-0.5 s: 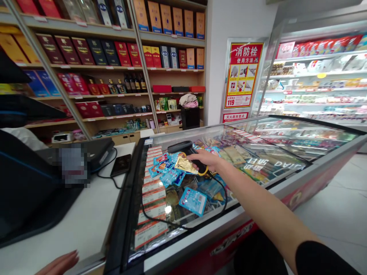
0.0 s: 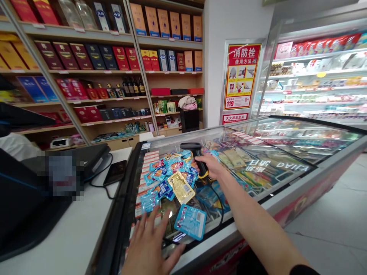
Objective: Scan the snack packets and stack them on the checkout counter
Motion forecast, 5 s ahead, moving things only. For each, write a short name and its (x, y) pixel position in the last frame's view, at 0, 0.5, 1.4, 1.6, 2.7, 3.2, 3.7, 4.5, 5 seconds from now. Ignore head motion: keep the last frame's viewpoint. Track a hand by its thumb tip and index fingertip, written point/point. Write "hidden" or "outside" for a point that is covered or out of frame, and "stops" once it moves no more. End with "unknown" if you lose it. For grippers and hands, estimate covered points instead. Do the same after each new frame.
black handheld barcode scanner: (193, 150) (185, 160) (181, 167) (181, 167) (181, 167) (182, 167) (176, 170) stops
blue snack packet: (190, 222) (191, 197) (175, 200) (168, 195) (150, 178) (141, 172) (134, 173) (142, 173) (135, 173)
left hand: (175, 243)/(167, 213) (183, 201)/(175, 186) (172, 206)/(164, 195) (167, 198)/(162, 191) (149, 180)/(146, 178) (139, 174)/(137, 174) (134, 175)/(132, 175) (141, 176)/(139, 174) (132, 175)/(126, 175)
right hand: (193, 159)/(193, 161) (189, 174)/(187, 159) (174, 184)/(177, 161) (170, 194)/(170, 185) (179, 179)/(182, 169) (191, 180)/(192, 170) (182, 184)/(177, 176) (182, 187)/(179, 185) (183, 186)/(177, 181)

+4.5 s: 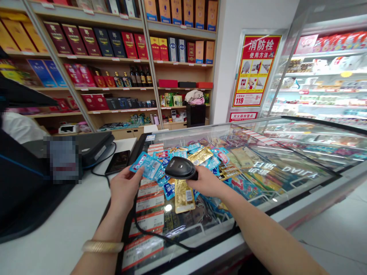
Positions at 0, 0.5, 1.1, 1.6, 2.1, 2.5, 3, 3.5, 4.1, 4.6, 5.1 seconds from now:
black handheld barcode scanner: (181, 169) (182, 168) (182, 168) (185, 162) (186, 161) (186, 160) (181, 170) (180, 173) (181, 173) stops
blue snack packet: (146, 165) (138, 164) (81, 197) (79, 204) stops
gold snack packet: (184, 196) (184, 196) (184, 196) (184, 196) (186, 196) (177, 180) (158, 161) (157, 161) (157, 161) (116, 165) (80, 190)
left hand: (145, 168)/(142, 166) (135, 166)/(129, 165) (81, 198)/(68, 201) (137, 170)/(129, 164) (186, 198)/(171, 186) (172, 181)/(169, 181) (153, 166)/(155, 163) (151, 166)/(151, 163) (151, 166)/(152, 163) (107, 171)/(103, 163) (72, 194)/(63, 192)
right hand: (188, 184)/(184, 182) (189, 182)/(183, 176) (189, 182)/(183, 175) (191, 177)/(185, 171) (190, 174)/(186, 169) (190, 174)/(186, 168) (189, 183)/(182, 176) (190, 185)/(184, 180) (190, 186)/(183, 178) (189, 184)/(183, 177) (189, 182)/(183, 175)

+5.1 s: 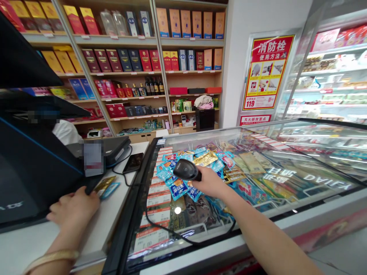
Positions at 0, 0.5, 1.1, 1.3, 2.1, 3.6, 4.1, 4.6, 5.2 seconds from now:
gold snack packet: (104, 184) (91, 200) stops
blue snack packet: (165, 175) (165, 172) (166, 180) (166, 180) hidden (153, 163) hidden hidden (95, 190)
left hand: (98, 187)/(92, 185) (163, 173)/(160, 168) (168, 188)/(158, 174) (168, 190)/(157, 178) unknown

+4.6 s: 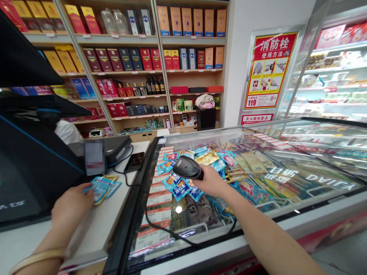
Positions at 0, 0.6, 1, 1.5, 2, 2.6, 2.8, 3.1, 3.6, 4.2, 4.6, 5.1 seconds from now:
blue snack packet: (171, 182) (171, 182) (176, 177) (169, 171) (155, 164) (156, 164) (156, 164) (156, 164) (137, 169) (126, 178) (117, 186) (117, 186)

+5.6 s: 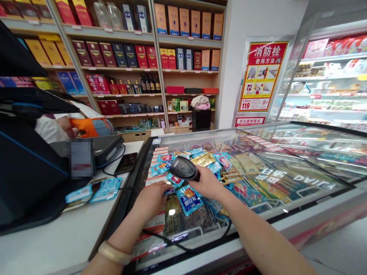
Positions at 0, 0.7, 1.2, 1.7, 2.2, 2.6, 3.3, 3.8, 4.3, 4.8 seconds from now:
black handheld barcode scanner: (185, 169) (180, 176) (180, 177) (181, 177) (182, 174) (182, 177) (185, 168) (185, 166) (185, 167) (183, 170)
blue snack packet: (169, 190) (152, 174) (152, 174) (153, 175) (136, 171) (64, 196) (67, 194) stops
blue and red snack packet: (175, 180) (175, 180) (175, 180) (175, 180) (175, 180) (175, 180) (175, 180) (178, 182) (165, 172) (158, 167)
left hand: (164, 194)/(171, 188) (154, 175)/(150, 175) (155, 176)/(152, 175) (156, 176)/(153, 175) (137, 173)/(128, 165) (58, 197)/(40, 197) (149, 182)/(149, 173) (179, 186)/(174, 180) (163, 178)/(164, 175) (160, 170)/(159, 171)
right hand: (190, 183)/(185, 176) (190, 190)/(183, 182) (189, 190)/(184, 183) (189, 191)/(183, 183) (191, 188)/(184, 182) (190, 190)/(183, 182) (191, 182)/(186, 175) (190, 181)/(186, 174) (189, 182)/(185, 172) (189, 184)/(185, 177)

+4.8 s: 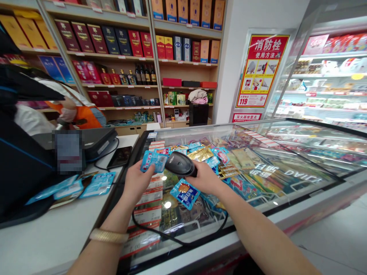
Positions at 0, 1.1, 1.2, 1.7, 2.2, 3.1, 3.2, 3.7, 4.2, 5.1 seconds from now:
blue and red snack packet: (154, 161) (154, 162) (154, 161) (136, 159) (56, 188) (39, 198) stops
blue snack packet: (185, 193) (185, 193) (185, 193) (185, 193) (185, 193) (186, 194) (187, 196) (186, 190) (163, 173) (144, 164)
left hand: (157, 164)/(155, 165) (155, 165)/(153, 166) (154, 165)/(152, 166) (136, 163)/(137, 164) (36, 196)/(47, 185) (176, 195)/(184, 184) (181, 207)/(191, 189) (178, 200)/(188, 185) (161, 179)/(163, 179) (148, 165)/(146, 164)

